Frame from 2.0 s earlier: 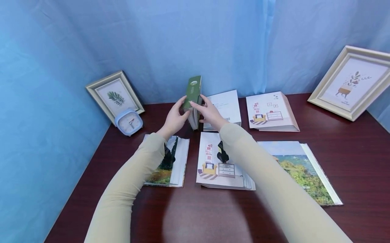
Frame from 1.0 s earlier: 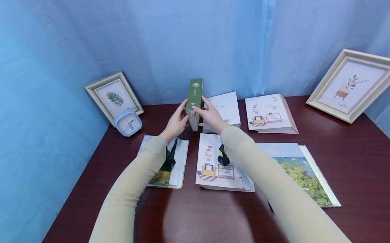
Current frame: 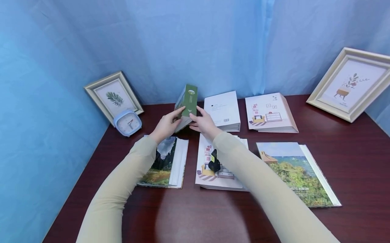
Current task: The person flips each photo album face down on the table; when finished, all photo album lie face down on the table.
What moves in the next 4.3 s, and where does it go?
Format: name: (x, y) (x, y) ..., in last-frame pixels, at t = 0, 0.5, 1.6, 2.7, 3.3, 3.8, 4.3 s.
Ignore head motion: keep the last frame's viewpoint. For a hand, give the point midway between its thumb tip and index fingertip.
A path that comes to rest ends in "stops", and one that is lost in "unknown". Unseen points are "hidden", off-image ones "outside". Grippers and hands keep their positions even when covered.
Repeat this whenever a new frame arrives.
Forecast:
green album with seaside cover: (187, 108) (181, 111) (177, 114) stops
left hand: (187, 113) (185, 119) (184, 122) (183, 124) (176, 121) (166, 124) (158, 138)
right hand: (197, 110) (195, 117) (194, 122) (193, 118) (190, 118) (182, 127) (175, 139)

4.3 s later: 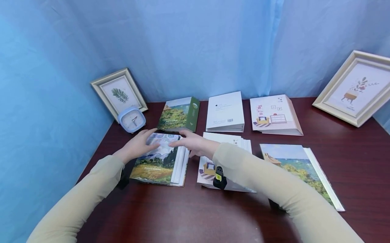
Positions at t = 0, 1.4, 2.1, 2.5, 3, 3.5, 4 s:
green album with wheat field cover: (160, 159) (160, 159) (159, 158) (162, 157) (158, 153) (154, 151) (157, 148)
left hand: (162, 136) (156, 147) (157, 145) (159, 145) (158, 140) (152, 135) (155, 130)
right hand: (178, 137) (174, 155) (174, 153) (174, 152) (171, 150) (167, 147) (169, 141)

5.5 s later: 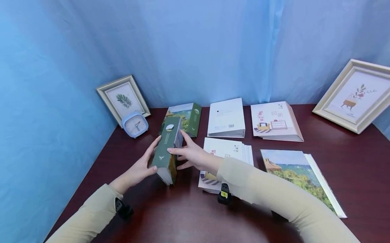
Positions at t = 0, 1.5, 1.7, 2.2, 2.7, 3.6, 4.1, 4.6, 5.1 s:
green album with wheat field cover: (167, 150) (171, 155) (170, 156) (169, 157) (167, 159) stops
left hand: (165, 148) (171, 167) (171, 168) (169, 169) (169, 170) (189, 158) (198, 156) (208, 155) (214, 157)
right hand: (178, 138) (192, 152) (191, 153) (188, 155) (189, 153) (224, 153) (235, 154) (240, 159) (239, 164)

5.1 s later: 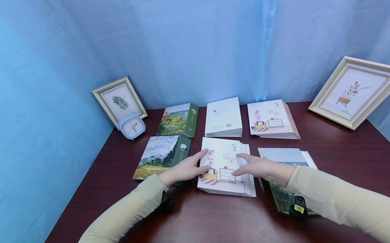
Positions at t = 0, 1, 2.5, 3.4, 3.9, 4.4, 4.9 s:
pink album with room illustration: (224, 166) (225, 164) (208, 156) (212, 153) (217, 152) (223, 153) (226, 154)
left hand: (212, 157) (214, 156) (201, 142) (211, 142) (216, 146) (223, 157) (224, 165)
right hand: (237, 164) (233, 162) (214, 153) (221, 140) (228, 137) (234, 138) (237, 140)

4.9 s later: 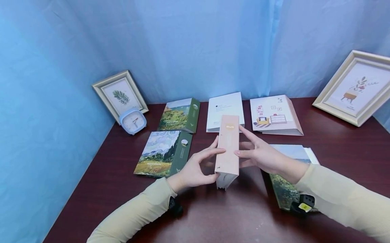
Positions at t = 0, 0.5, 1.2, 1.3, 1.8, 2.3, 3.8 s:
pink album with room illustration: (227, 151) (225, 150) (225, 154) (225, 154) (225, 159) (223, 160) (221, 162)
left hand: (225, 161) (226, 163) (231, 166) (231, 167) (233, 172) (234, 175) (256, 162)
right hand: (239, 136) (239, 139) (242, 145) (244, 145) (246, 151) (248, 153) (290, 152)

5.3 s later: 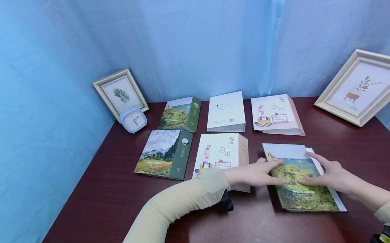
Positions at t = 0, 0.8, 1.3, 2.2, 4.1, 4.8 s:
green album with seaside cottage cover: (301, 177) (297, 170) (288, 164) (266, 153) (286, 157) (285, 163)
left hand: (287, 169) (289, 161) (283, 154) (272, 143) (287, 166) (286, 179)
right hand: (307, 163) (295, 156) (289, 150) (275, 142) (304, 141) (305, 155)

